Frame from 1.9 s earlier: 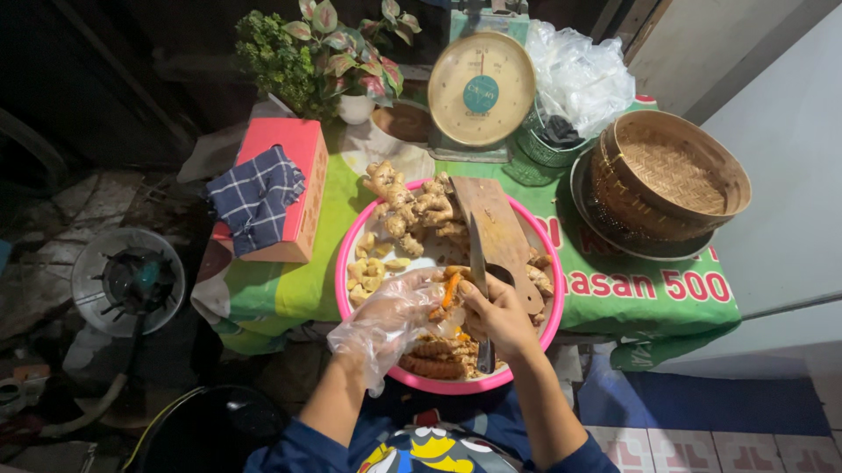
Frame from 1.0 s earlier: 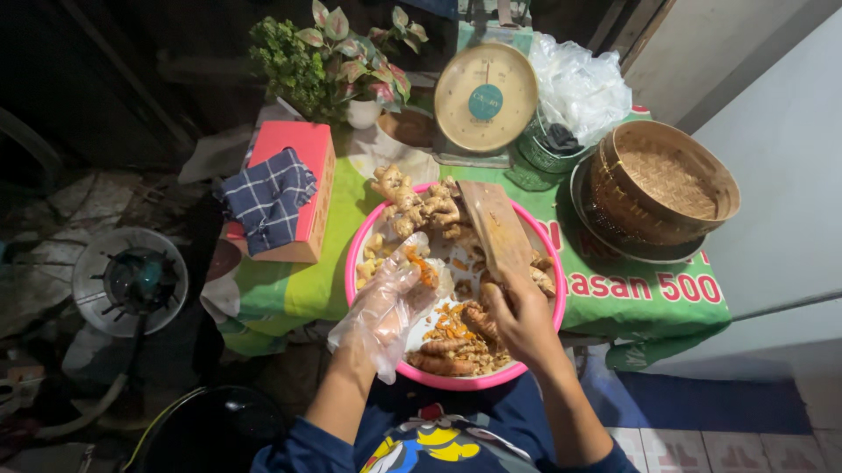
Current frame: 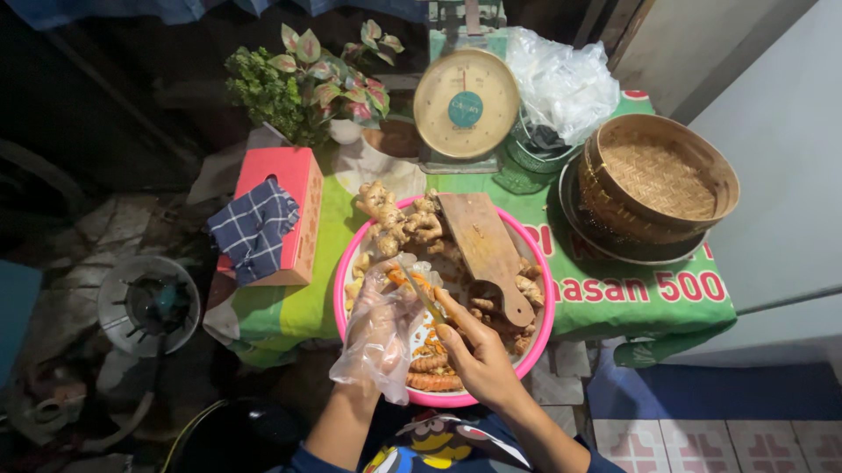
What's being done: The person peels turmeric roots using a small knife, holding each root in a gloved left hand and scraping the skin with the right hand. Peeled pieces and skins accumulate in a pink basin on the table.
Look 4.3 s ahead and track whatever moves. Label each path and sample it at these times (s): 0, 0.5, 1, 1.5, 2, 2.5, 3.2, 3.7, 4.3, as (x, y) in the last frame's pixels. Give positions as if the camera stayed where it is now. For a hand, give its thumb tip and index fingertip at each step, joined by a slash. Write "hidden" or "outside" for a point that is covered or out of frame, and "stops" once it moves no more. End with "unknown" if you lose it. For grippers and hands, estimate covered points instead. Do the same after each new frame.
small kitchen knife: (435, 313) (443, 307) (442, 294) (477, 288) (458, 319) (435, 341) (431, 335) (420, 328) (498, 308)
orange turmeric root: (409, 280) (410, 279) (412, 289) (404, 287) (409, 297) (413, 299) (415, 305) (405, 313) (345, 290)
left hand: (410, 291)/(395, 262) (418, 291)/(404, 258) (418, 302)/(402, 267) (399, 292)/(391, 254) (399, 296)/(400, 276) (401, 300)/(407, 278) (407, 318)/(414, 286) (391, 319)/(402, 290) (334, 282)/(338, 262)
right hand: (440, 331)/(437, 291) (442, 320)/(436, 296) (451, 306)/(445, 303) (475, 294)/(454, 290) (450, 345)/(437, 331) (438, 354)/(433, 313) (430, 344)/(431, 322) (423, 338)/(417, 314) (496, 331)/(487, 315)

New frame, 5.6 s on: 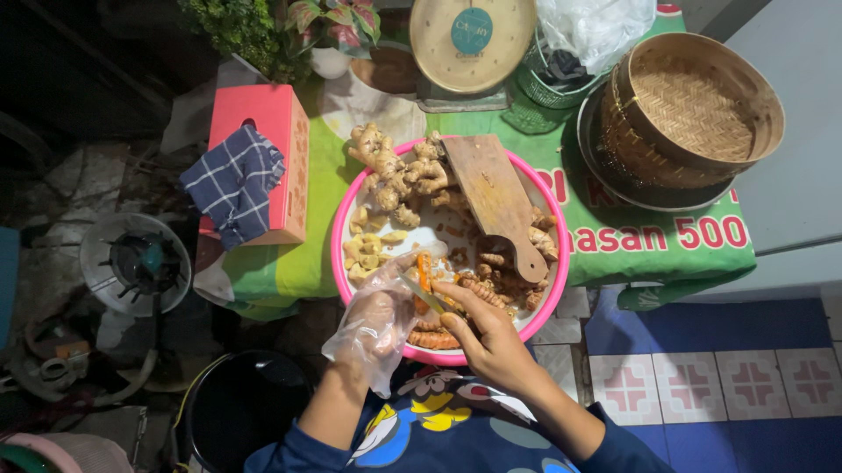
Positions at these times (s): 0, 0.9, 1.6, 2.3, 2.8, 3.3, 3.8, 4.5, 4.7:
small kitchen knife: (442, 309) (443, 303) (442, 290) (444, 287) (463, 291) (444, 300) (457, 299) (453, 289) (452, 280)
orange turmeric root: (422, 281) (421, 279) (431, 290) (433, 295) (423, 286) (423, 295) (439, 286) (439, 276) (439, 277)
left hand: (414, 285)/(426, 252) (412, 273)/(420, 247) (420, 284)/(430, 258) (424, 285)/(436, 265) (416, 282)/(430, 265) (418, 290)/(431, 263) (435, 291)/(447, 274) (435, 289)/(428, 260) (436, 292)/(441, 272)
right hand: (446, 319)/(437, 287) (445, 310)/(435, 274) (445, 300)/(441, 269) (449, 294)/(442, 265) (470, 288)/(458, 263) (448, 305)/(442, 266) (466, 289)/(454, 273) (456, 300)/(450, 267) (458, 289)/(448, 267)

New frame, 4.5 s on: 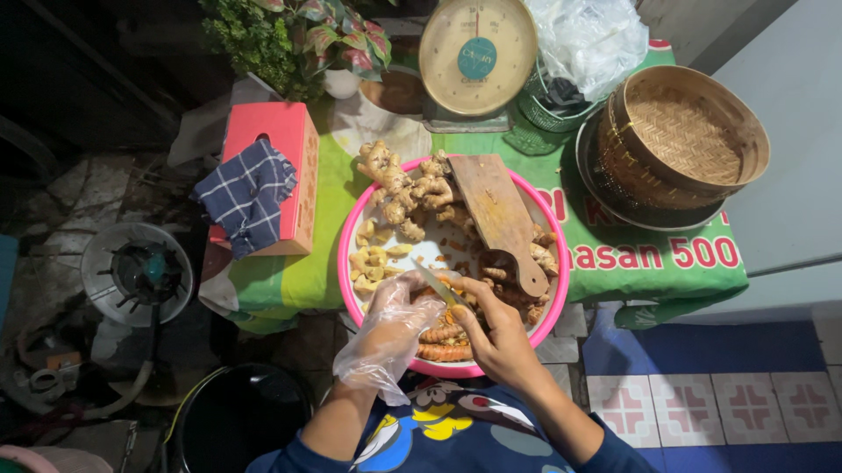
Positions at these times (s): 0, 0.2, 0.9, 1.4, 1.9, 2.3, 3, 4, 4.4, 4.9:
small kitchen knife: (454, 301) (453, 293) (459, 298) (453, 298) (482, 295) (446, 315) (439, 314) (455, 301) (445, 299) (477, 299)
orange turmeric root: (439, 289) (440, 290) (433, 296) (436, 299) (425, 289) (423, 292) (424, 292) (427, 292) (432, 298) (421, 287)
left hand: (436, 302)/(429, 274) (437, 304)/(442, 285) (426, 294)/(434, 279) (434, 299)/(436, 281) (410, 284)/(425, 264) (407, 290)/(418, 273) (410, 291)/(418, 274) (416, 287)/(423, 266) (421, 289)/(429, 269) (411, 283)/(419, 263)
right hand: (457, 312)/(451, 280) (458, 302)/(449, 280) (465, 308)/(459, 283) (459, 306)/(453, 282) (487, 287)/(468, 284) (449, 323)/(445, 291) (441, 318)/(440, 287) (453, 299)/(451, 282) (448, 304)/(446, 277) (479, 278)/(456, 285)

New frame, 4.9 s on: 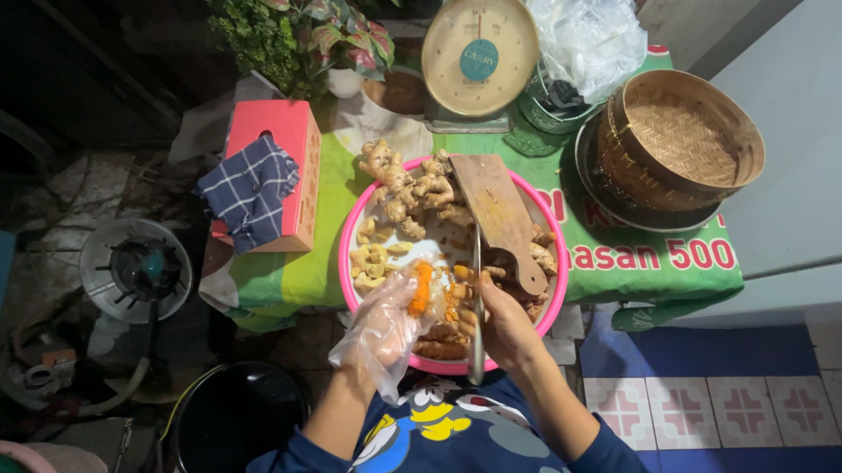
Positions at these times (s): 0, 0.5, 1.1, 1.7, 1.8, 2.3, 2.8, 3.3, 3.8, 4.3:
small kitchen knife: (476, 300) (482, 294) (450, 309) (448, 317) (452, 319) (445, 314) (442, 313) (437, 312) (433, 305) (451, 300)
orange turmeric root: (421, 288) (418, 286) (418, 284) (389, 266) (389, 266) (388, 266) (387, 263) (385, 261) (380, 257) (394, 262)
left hand: (410, 284)/(418, 264) (407, 283)/(416, 260) (397, 275)/(413, 262) (387, 270)/(383, 234) (385, 272)/(380, 241) (387, 272)/(379, 241) (390, 272)/(380, 240) (391, 270)/(384, 239) (386, 266)/(375, 234) (395, 265)/(383, 233)
right hand: (478, 279)/(455, 286) (474, 287)/(468, 287) (460, 319)/(447, 292) (463, 342)/(450, 312) (467, 345)/(454, 315) (462, 346)/(448, 314) (458, 345)/(446, 313) (449, 338)/(440, 313) (445, 332)/(438, 309) (456, 319)/(451, 291)

